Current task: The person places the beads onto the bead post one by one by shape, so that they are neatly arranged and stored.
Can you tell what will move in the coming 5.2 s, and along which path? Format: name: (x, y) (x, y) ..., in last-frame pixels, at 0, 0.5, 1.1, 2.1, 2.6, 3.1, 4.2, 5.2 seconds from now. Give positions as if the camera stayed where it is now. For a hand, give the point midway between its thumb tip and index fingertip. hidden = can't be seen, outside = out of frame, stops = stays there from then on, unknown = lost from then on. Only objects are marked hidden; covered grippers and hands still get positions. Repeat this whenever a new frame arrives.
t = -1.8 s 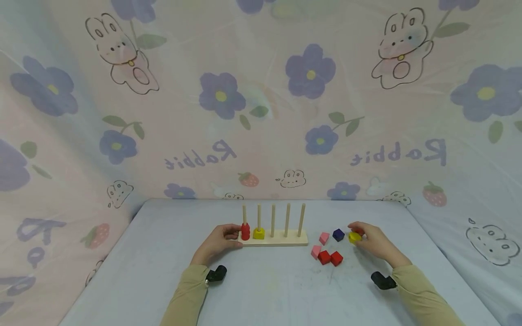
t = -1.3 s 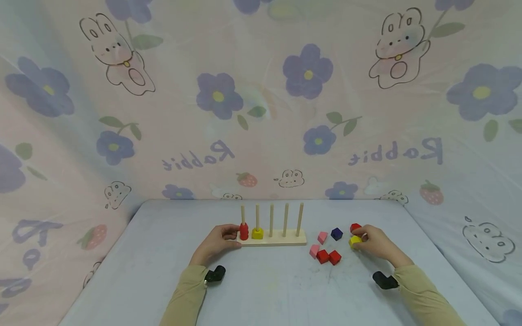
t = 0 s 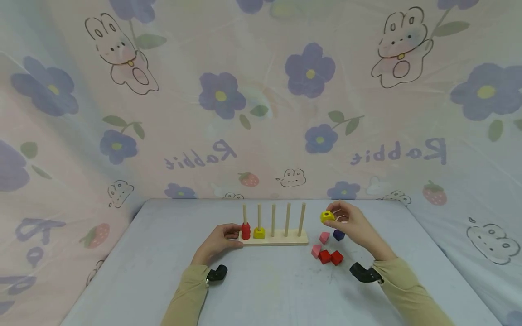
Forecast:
yellow faceted bead: (327, 216) (293, 202) (275, 199) (259, 203) (259, 218) (260, 226) stops
right hand: (329, 218) (294, 203) (275, 200) (258, 203) (261, 218) (262, 226) (296, 238) (362, 225)

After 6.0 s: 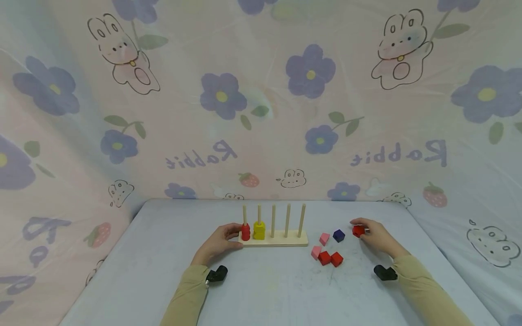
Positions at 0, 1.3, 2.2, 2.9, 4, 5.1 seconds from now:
red faceted bead: (358, 231) (354, 237) (349, 236) (336, 210) (268, 202) (259, 207)
right hand: (360, 230) (354, 240) (351, 239) (339, 211) (271, 202) (262, 206)

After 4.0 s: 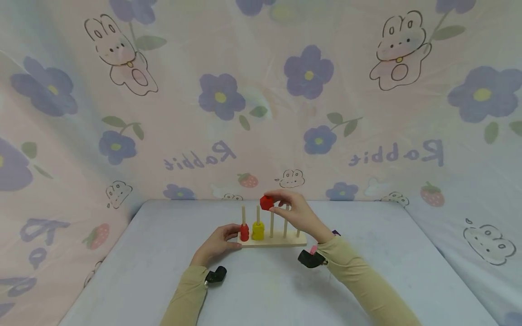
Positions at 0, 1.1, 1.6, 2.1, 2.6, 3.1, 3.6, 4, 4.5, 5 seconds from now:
red faceted bead: (267, 203) (258, 208) (258, 218) stops
red cube bead: (335, 258) (335, 258) (335, 258) (335, 258) (335, 258) (335, 258) (335, 258) (335, 258) (336, 257) (338, 246)
right hand: (270, 203) (261, 206) (263, 217) (265, 219) (279, 227) (314, 234) (338, 248) (337, 256) (335, 258) (339, 246)

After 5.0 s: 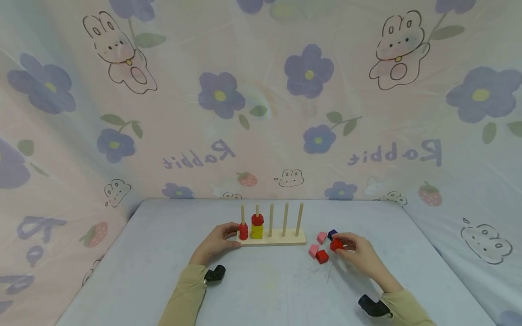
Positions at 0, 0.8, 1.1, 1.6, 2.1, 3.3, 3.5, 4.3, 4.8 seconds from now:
red cube bead: (337, 244) (306, 205) (290, 198) (274, 202) (271, 202) (270, 232) stops
right hand: (338, 245) (308, 207) (294, 200) (276, 203) (273, 203) (274, 232) (274, 232) (295, 237) (321, 229)

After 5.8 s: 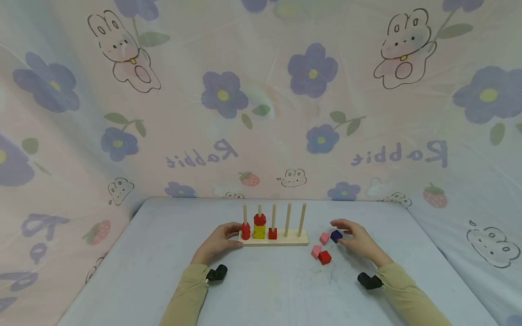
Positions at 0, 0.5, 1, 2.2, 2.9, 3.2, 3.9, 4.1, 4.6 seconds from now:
dark blue cube bead: (336, 235) (336, 236) (334, 226) (290, 196) (275, 201) (274, 200) (275, 207) (274, 215) (273, 228)
right hand: (338, 234) (337, 237) (335, 227) (292, 197) (277, 203) (276, 201) (277, 207) (277, 215) (277, 229)

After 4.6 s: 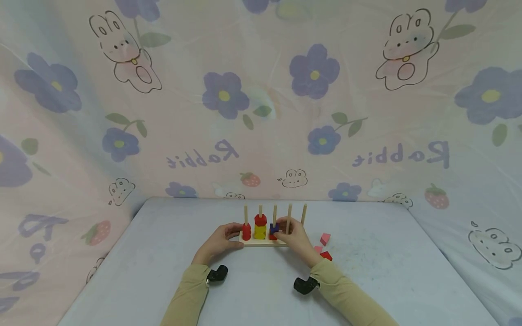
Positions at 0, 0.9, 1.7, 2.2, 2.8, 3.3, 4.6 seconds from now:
red cube bead: (326, 255) (326, 255) (326, 255) (325, 258) (328, 254) (331, 253) (305, 206)
right hand: (278, 230) (293, 233) (325, 246) (328, 257) (331, 257) (333, 256) (305, 208)

